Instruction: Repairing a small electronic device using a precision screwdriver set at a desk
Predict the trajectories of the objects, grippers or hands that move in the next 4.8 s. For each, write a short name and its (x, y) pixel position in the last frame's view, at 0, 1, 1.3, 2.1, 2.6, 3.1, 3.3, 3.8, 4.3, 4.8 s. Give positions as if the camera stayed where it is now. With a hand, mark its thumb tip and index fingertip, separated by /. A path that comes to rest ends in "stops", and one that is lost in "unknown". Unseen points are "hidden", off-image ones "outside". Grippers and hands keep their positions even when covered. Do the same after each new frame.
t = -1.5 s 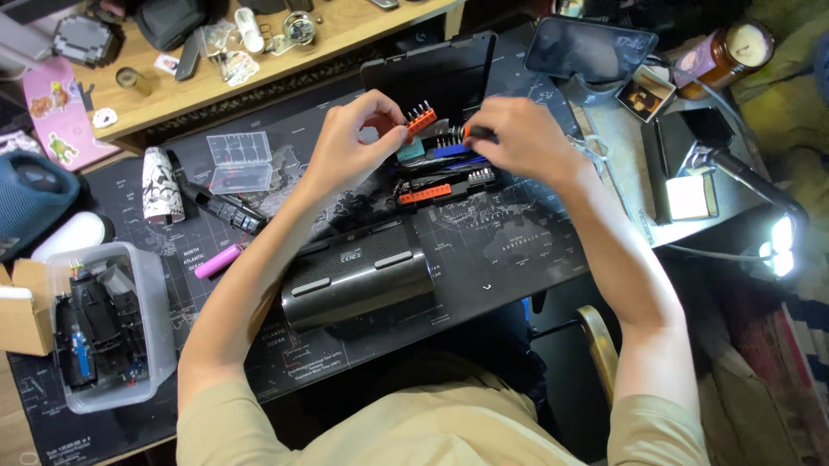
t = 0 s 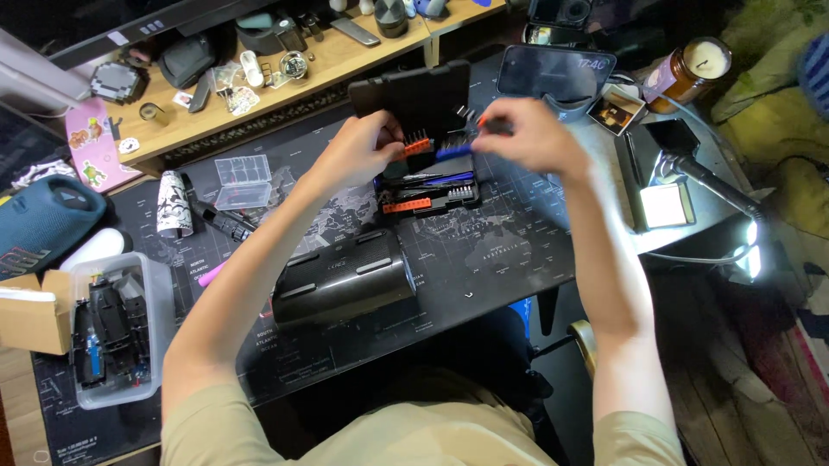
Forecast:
orange bit holder strip: (413, 148) (444, 164) stops
blue bit holder strip: (453, 150) (450, 136) (451, 133) (448, 135) (431, 143) (437, 147) (432, 155) (435, 150) (435, 140) (431, 144)
black and orange precision screwdriver: (490, 124) (482, 116) (485, 114) (482, 116) (462, 139) (467, 136) stops
left hand: (403, 149)/(402, 140) (447, 136)/(452, 132) (444, 133)/(448, 126) (456, 143)/(453, 126) (439, 152)/(426, 142) (418, 142)/(415, 139) (411, 144)/(409, 139) (439, 141)/(440, 136) (440, 142)/(444, 128) (448, 157)/(445, 141)
right hand: (477, 147)/(479, 137) (454, 138)/(468, 130) (454, 137)/(467, 127) (450, 144)/(463, 129) (447, 153)/(460, 144) (454, 158)/(462, 144) (453, 157)/(461, 146) (445, 151)/(461, 144) (444, 149)/(461, 146) (446, 144)/(451, 126)

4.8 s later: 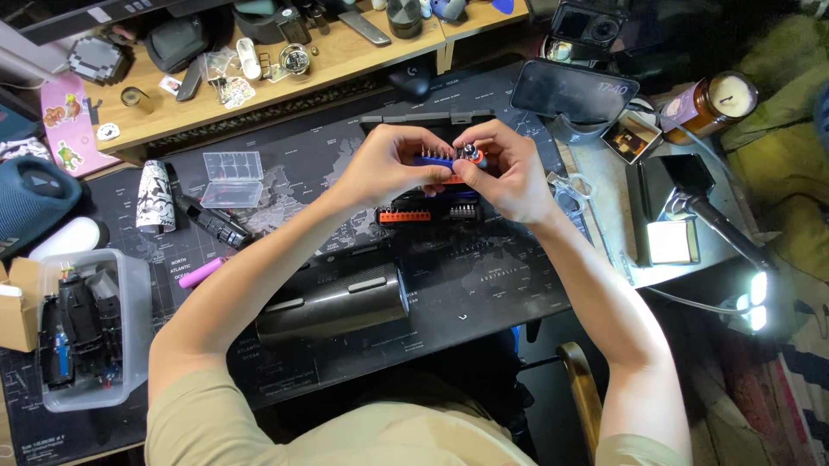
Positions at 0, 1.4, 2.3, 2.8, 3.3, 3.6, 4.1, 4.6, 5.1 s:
blue bit holder strip: (437, 162) (436, 160) (411, 110) (398, 111) (423, 134) (427, 145) (426, 176) (432, 179) (423, 169)
black and orange precision screwdriver: (477, 157) (487, 160) (567, 123) (555, 113) (487, 149) (481, 155) (475, 190) (475, 195) (467, 164)
left hand: (454, 177)/(452, 160) (445, 171)/(446, 151) (399, 114)/(403, 89) (389, 110)/(395, 97) (415, 137)/(409, 93) (423, 150)/(424, 109) (432, 175)/(430, 171) (427, 177)/(430, 160) (430, 171)/(435, 165)
right hand: (452, 163)/(459, 144) (452, 167)/(463, 158) (578, 92)/(538, 106) (519, 118)/(497, 118) (450, 146)/(451, 115) (447, 147)/(446, 133) (469, 214)/(479, 199) (468, 208)/(474, 197) (442, 170)/(451, 167)

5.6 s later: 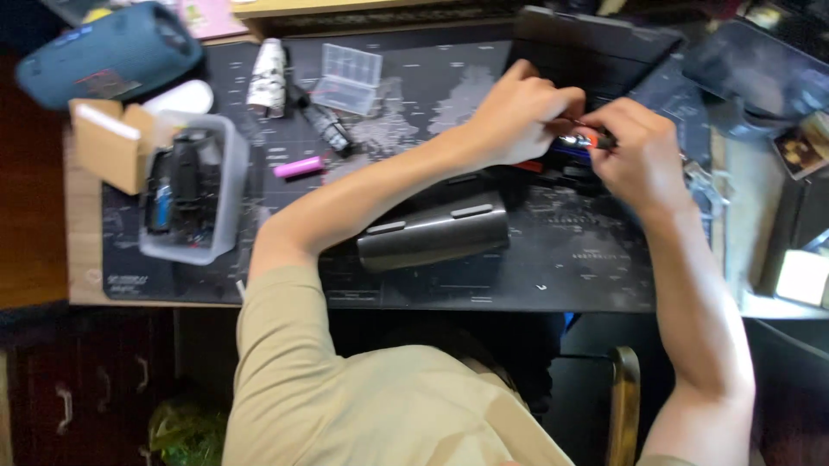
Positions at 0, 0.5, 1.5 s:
left hand: (569, 124)/(571, 119) (575, 84)/(567, 83) (377, 90)/(377, 89)
right hand: (592, 131)/(582, 123) (587, 138)/(585, 130) (436, 120)/(437, 119)

